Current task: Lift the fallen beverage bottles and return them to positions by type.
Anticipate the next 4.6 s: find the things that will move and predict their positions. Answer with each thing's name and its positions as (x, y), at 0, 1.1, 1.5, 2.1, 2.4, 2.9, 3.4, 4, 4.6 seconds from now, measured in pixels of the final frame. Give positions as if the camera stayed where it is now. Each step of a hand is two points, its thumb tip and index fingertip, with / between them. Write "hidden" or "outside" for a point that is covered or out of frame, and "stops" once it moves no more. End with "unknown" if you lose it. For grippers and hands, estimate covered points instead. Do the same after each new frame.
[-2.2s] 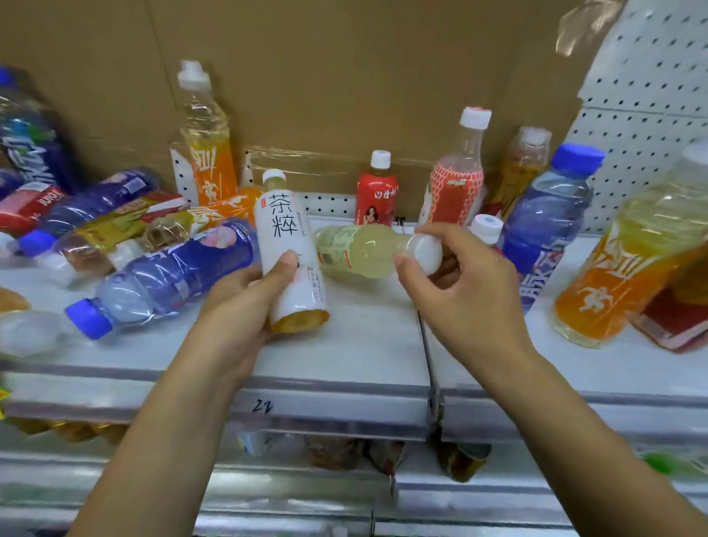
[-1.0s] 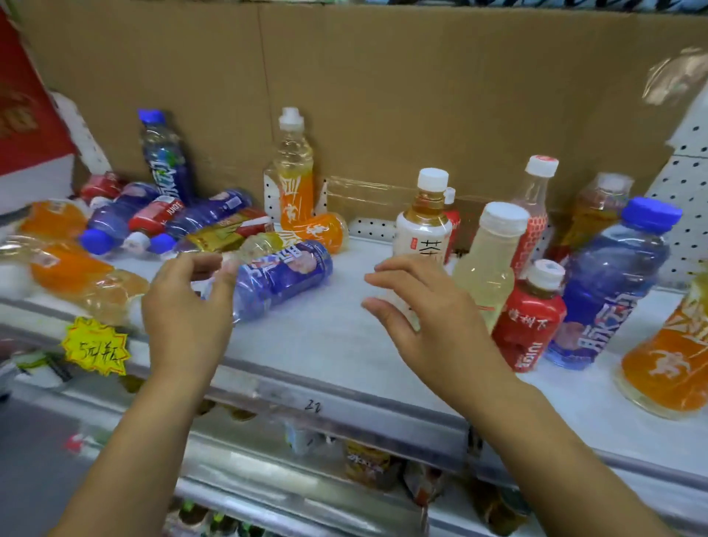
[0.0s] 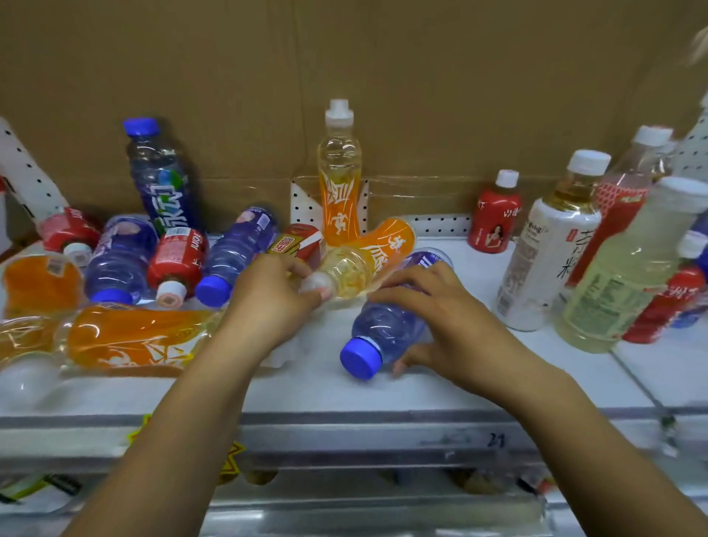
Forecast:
blue sports drink bottle: (393, 316) (455, 252) (460, 244) stops
orange drink bottle with sport cap: (363, 261) (421, 212) (427, 182) stops
orange drink bottle with sport cap: (155, 339) (155, 339) (155, 339) (173, 362) (174, 360) (214, 253) (328, 234) (342, 237) (342, 237)
amber energy drink bottle: (294, 246) (294, 246) (294, 246) (267, 284) (273, 277) (344, 258) (391, 273) (402, 260) (402, 260)
blue sports drink bottle: (237, 254) (237, 254) (237, 254) (237, 254) (237, 254) (237, 254) (237, 254) (237, 254) (283, 236)
left hand: (329, 286)/(313, 272) (436, 129)/(441, 103) (308, 229)/(312, 218) (187, 389)/(196, 310) (195, 391)/(194, 330) (218, 284)/(195, 229) (328, 232)/(302, 204) (190, 305)/(179, 290) (188, 289)/(169, 274)
right hand: (388, 364)/(365, 296) (470, 218)/(492, 186) (342, 275)/(352, 243) (272, 317)/(237, 265) (275, 307)/(246, 254) (338, 227)/(344, 210) (389, 243)/(399, 208) (311, 320)/(317, 277) (226, 283)/(263, 249)

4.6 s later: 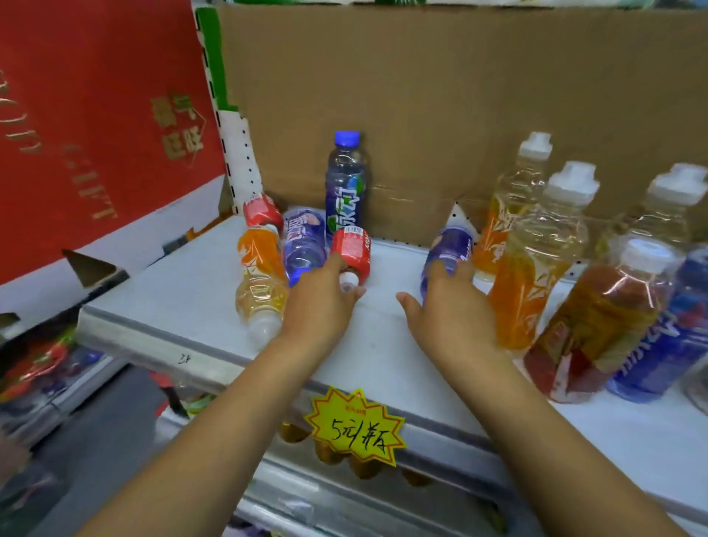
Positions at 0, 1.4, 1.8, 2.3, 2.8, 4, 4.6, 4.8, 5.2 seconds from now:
small red juice bottle: (351, 255) (354, 271) (339, 261) stops
blue sports drink bottle: (448, 255) (413, 250) (423, 247) stops
orange drink bottle with sport cap: (261, 279) (261, 279) (261, 279) (209, 276) (202, 272) (177, 211) (175, 195) (178, 194) (172, 192)
blue sports drink bottle: (303, 244) (303, 244) (303, 244) (294, 245) (282, 250) (172, 198) stops
small red juice bottle: (262, 213) (262, 213) (262, 213) (262, 213) (262, 213) (262, 213) (256, 216) (260, 216) (220, 237)
left hand: (363, 285)/(347, 268) (356, 224)/(364, 211) (299, 265)/(275, 231) (256, 313)/(210, 273) (203, 306)/(168, 269) (177, 151)/(175, 136) (194, 216)/(177, 207) stops
right hand: (401, 289)/(434, 263) (413, 179)/(423, 170) (345, 213)/(357, 195) (274, 275)/(300, 254) (285, 280)/(297, 260) (220, 152)/(221, 131) (252, 237)/(280, 225) (262, 235)/(283, 226) (217, 234)/(231, 229)

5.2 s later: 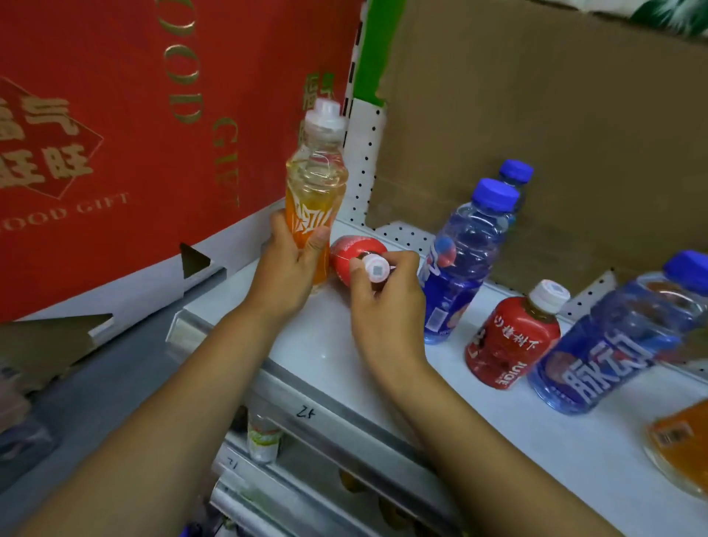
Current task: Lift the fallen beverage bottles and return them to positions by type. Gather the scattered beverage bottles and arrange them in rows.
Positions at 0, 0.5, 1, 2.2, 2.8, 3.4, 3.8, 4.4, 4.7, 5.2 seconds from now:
small red juice bottle: (515, 337) (515, 337) (519, 337) outside outside outside outside outside outside hidden
orange drink bottle with sport cap: (314, 194) (342, 208) (342, 208) hidden hidden hidden hidden hidden hidden hidden
small red juice bottle: (360, 261) (379, 334) (400, 331) outside outside outside outside outside outside hidden
left hand: (327, 223)/(303, 210) (334, 243)/(316, 249) (446, 356)/(405, 279) outside outside outside outside unknown
right hand: (362, 259)/(381, 257) (380, 286)/(395, 273) (490, 338)/(550, 298) outside outside outside outside unknown

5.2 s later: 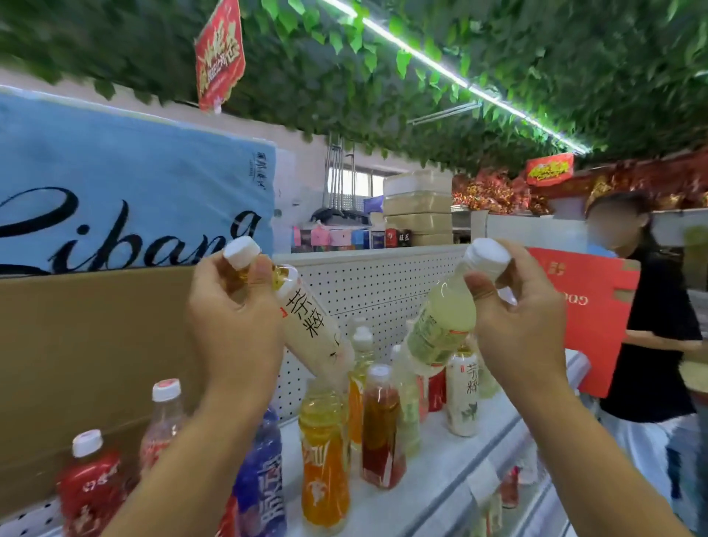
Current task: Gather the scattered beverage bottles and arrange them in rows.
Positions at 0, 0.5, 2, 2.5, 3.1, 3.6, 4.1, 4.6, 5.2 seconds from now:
white-label tea bottle: (299, 316) (365, 304) (559, 333) (522, 322) (517, 316) stops
pale lemon drink bottle: (451, 312) (444, 391) hidden hidden hidden hidden hidden hidden hidden
pale C100 lemon drink bottle: hidden (475, 346) (475, 346) (475, 346) (487, 341) (514, 346) (529, 343) (521, 343) (517, 342)
white-label tea bottle: hidden hidden (509, 306) (509, 306) (509, 306) (500, 322) (496, 321) (493, 317) (490, 305)
left hand: (261, 251)/(251, 249) (366, 230)/(358, 233) (527, 369)/(506, 365) (526, 372)/(509, 371) (531, 303)/(527, 303) (509, 300)/(495, 290) (500, 299)/(491, 293) (500, 296)/(486, 295) (505, 305)/(489, 301)
right hand: (469, 269)/(480, 244) (433, 354)/(430, 338) (558, 338)/(564, 328) (527, 327)/(526, 317) (517, 307)/(512, 297) (549, 319)/(554, 307) (552, 314)/(555, 296) (540, 314)/(539, 297) (532, 309)/(528, 293)

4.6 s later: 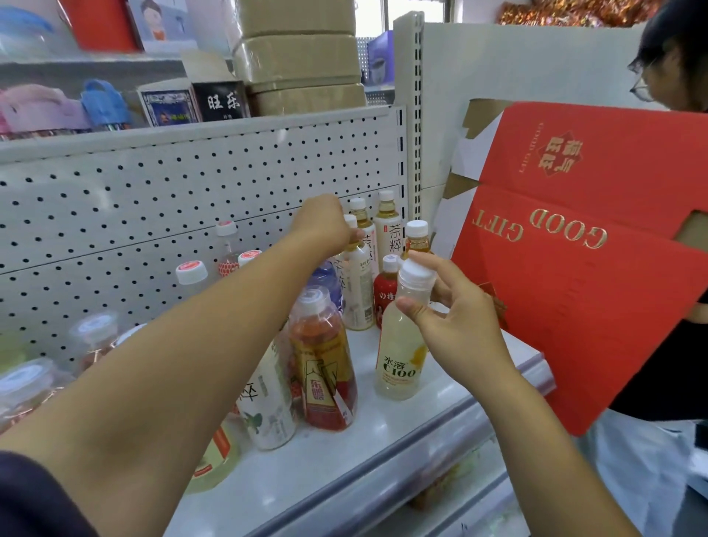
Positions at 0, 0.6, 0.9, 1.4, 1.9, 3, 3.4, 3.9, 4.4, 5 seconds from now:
pale C100 lemon drink bottle: (404, 332) (402, 326) (414, 293) (396, 241) outside outside stops
blue sports drink bottle: (325, 283) (332, 299) (351, 264) (275, 126) hidden hidden outside hidden outside hidden
pale lemon drink bottle: (212, 460) (212, 460) (212, 460) (212, 460) (212, 460) (158, 433) (86, 505) (27, 528) stops
amber energy drink bottle: (97, 335) (97, 335) (97, 335) (97, 335) (97, 335) (97, 335) (97, 335) (97, 335) (116, 363) outside
white-label tea bottle: (354, 277) (350, 252) stops
left hand: (367, 234)/(342, 231) (343, 263)/(319, 251) (346, 218)/(322, 200) (214, 82)/outside unknown
right hand: (395, 299)/(408, 253) (391, 282)/(400, 237) (402, 253)/(417, 206) (344, 111)/(343, 40) outside (82, 372)/(123, 325) (34, 435)/(31, 390) (39, 298)/(75, 285) (73, 315)/(113, 330) unknown

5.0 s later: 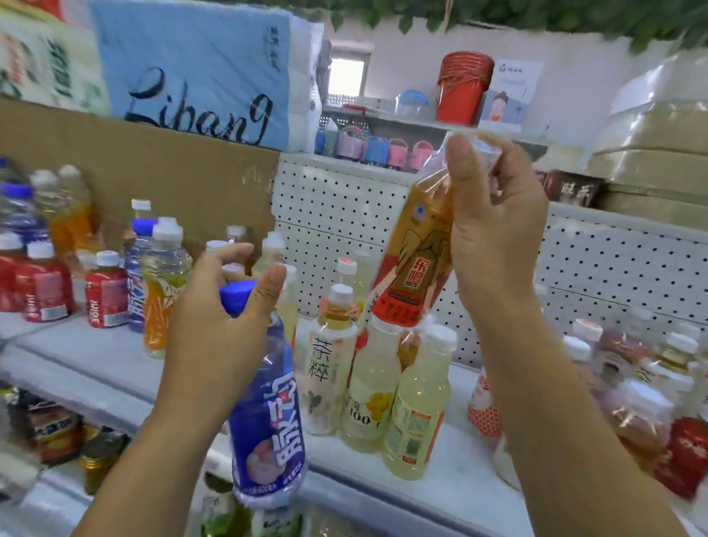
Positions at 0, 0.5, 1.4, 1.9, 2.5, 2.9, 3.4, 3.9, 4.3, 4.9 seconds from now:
blue sports drink bottle: hidden (17, 228) (17, 228) (17, 228) outside outside outside outside outside hidden
blue sports drink bottle: (263, 404) outside outside outside outside outside outside outside outside hidden
amber energy drink bottle: (426, 238) (55, 289) hidden hidden (87, 291) stops
left hand: (278, 267)/(257, 249) outside outside outside outside outside outside outside outside (2, 267)/(20, 230)
right hand: (450, 142)/(453, 147) (59, 197)/(92, 204) (53, 223)/(57, 208) outside (3, 187)/(41, 186) outside outside outside outside (130, 230)/(155, 227)

